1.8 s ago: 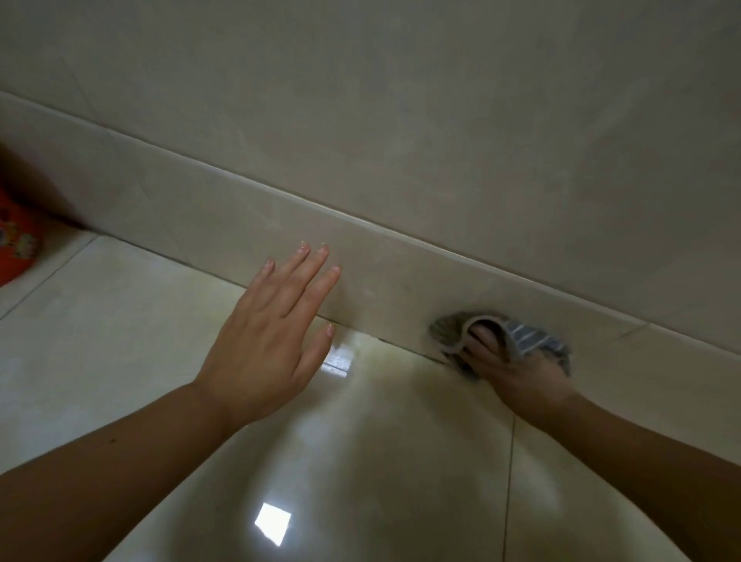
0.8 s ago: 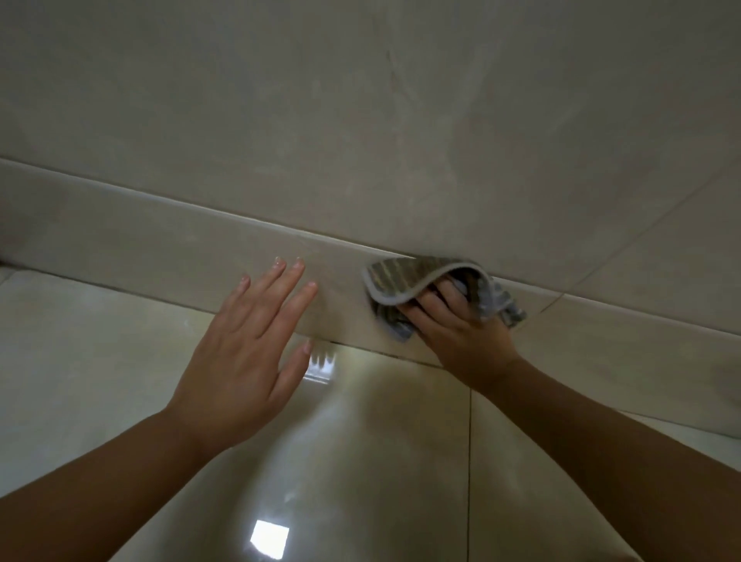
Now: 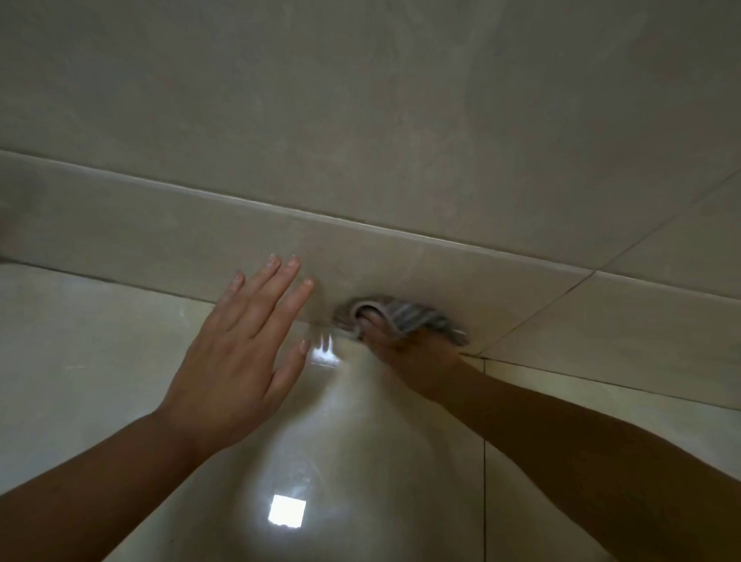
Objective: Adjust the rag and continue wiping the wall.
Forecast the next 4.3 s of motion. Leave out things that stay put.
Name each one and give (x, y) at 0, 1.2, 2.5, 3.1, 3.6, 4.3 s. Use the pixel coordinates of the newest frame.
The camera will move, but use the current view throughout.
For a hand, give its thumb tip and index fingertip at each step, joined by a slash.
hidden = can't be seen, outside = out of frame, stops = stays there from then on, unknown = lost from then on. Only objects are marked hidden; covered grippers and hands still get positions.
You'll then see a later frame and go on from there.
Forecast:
gray striped rag: (397, 320) (642, 313) (600, 421) (579, 439) (558, 386) (511, 308)
left hand: (304, 338)/(303, 279) (518, 524)/(540, 306) (739, 349)/(604, 323) (553, 446)/(522, 419) (534, 392)/(549, 389) (355, 295)/(391, 266)
right hand: (377, 339)/(361, 315) outside/(711, 229) (619, 394)/(579, 366) (589, 431)/(595, 398) (593, 411)/(591, 383) (497, 312)/(566, 307)

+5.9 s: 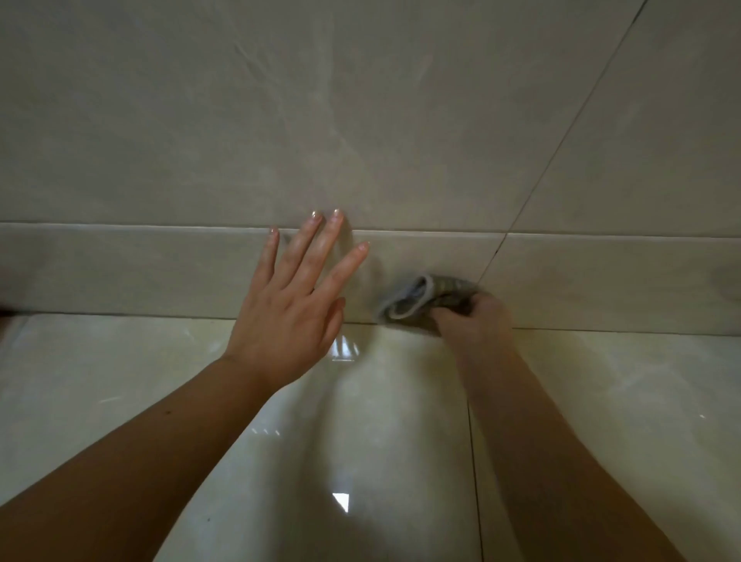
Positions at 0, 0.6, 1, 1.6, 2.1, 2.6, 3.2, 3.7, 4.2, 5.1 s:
gray striped rag: (428, 300) (490, 271) (535, 259) (585, 249) (688, 266) (527, 305) (660, 279) outside outside outside
left hand: (336, 293)/(355, 237) (361, 296)/(396, 242) (400, 297)/(436, 242) (424, 298)/(459, 234) (492, 295)/(536, 230) (528, 279)/(581, 227) (533, 281)/(588, 226) (535, 290)/(588, 234) (561, 298)/(621, 243) (687, 296)/outside
right hand: (437, 296)/(441, 293) (486, 271)/(482, 291) (527, 258)/(601, 255) (545, 254)/(624, 219) (630, 265)/(715, 234) (552, 299)/(592, 299) (628, 279)/(700, 270) (714, 269)/outside outside outside

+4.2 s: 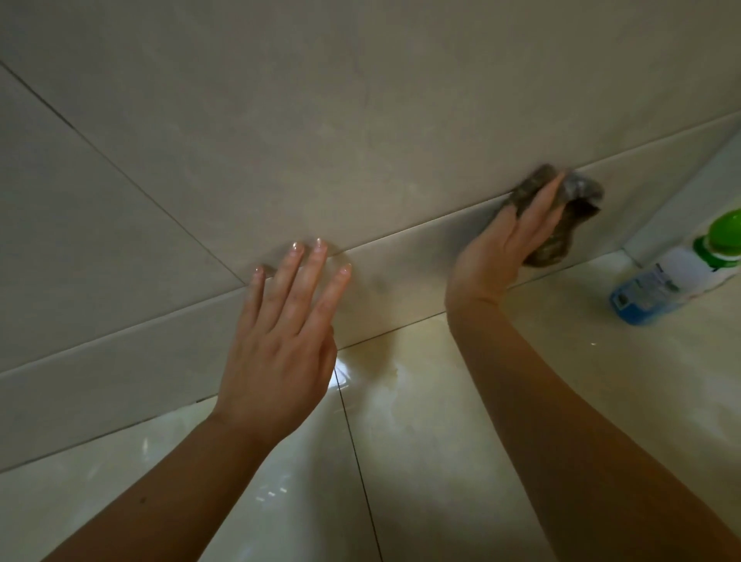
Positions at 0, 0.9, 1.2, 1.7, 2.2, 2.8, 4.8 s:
gray striped rag: (549, 213) (607, 189) (566, 240) (572, 242) (649, 207) (520, 268) (303, 354)
left hand: (320, 326)/(337, 260) (435, 279)/(477, 218) (449, 281)/(492, 221) (455, 292)/(497, 229) (455, 286)/(498, 225) (419, 316)/(453, 255) (175, 428)/(169, 364)
right hand: (514, 217)/(554, 190) (576, 193)/(620, 161) (583, 215)/(619, 191) (600, 210)/(614, 215) (666, 183)/(680, 181) (557, 221)/(552, 235) (290, 374)/(309, 364)

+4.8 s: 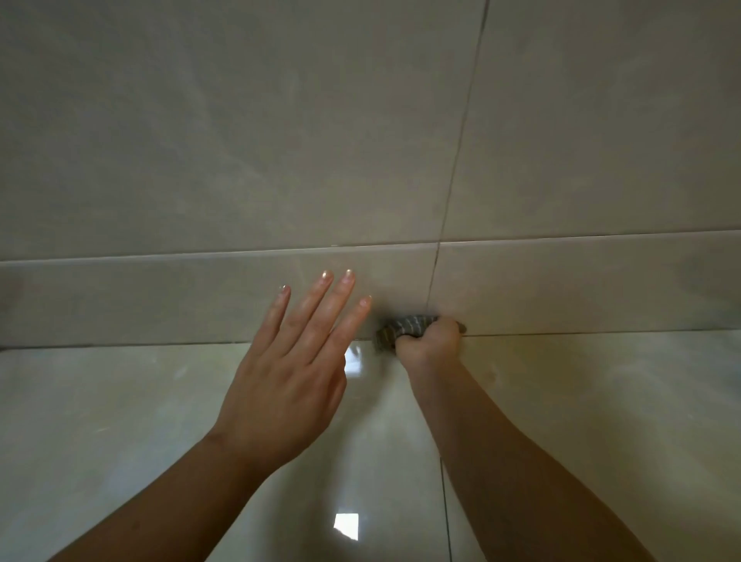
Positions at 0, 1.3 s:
gray striped rag: (415, 329) (731, 402)
left hand: (330, 356)/(353, 294) outside/(735, 368)
right hand: (400, 343)/(415, 340) outside/(692, 382)

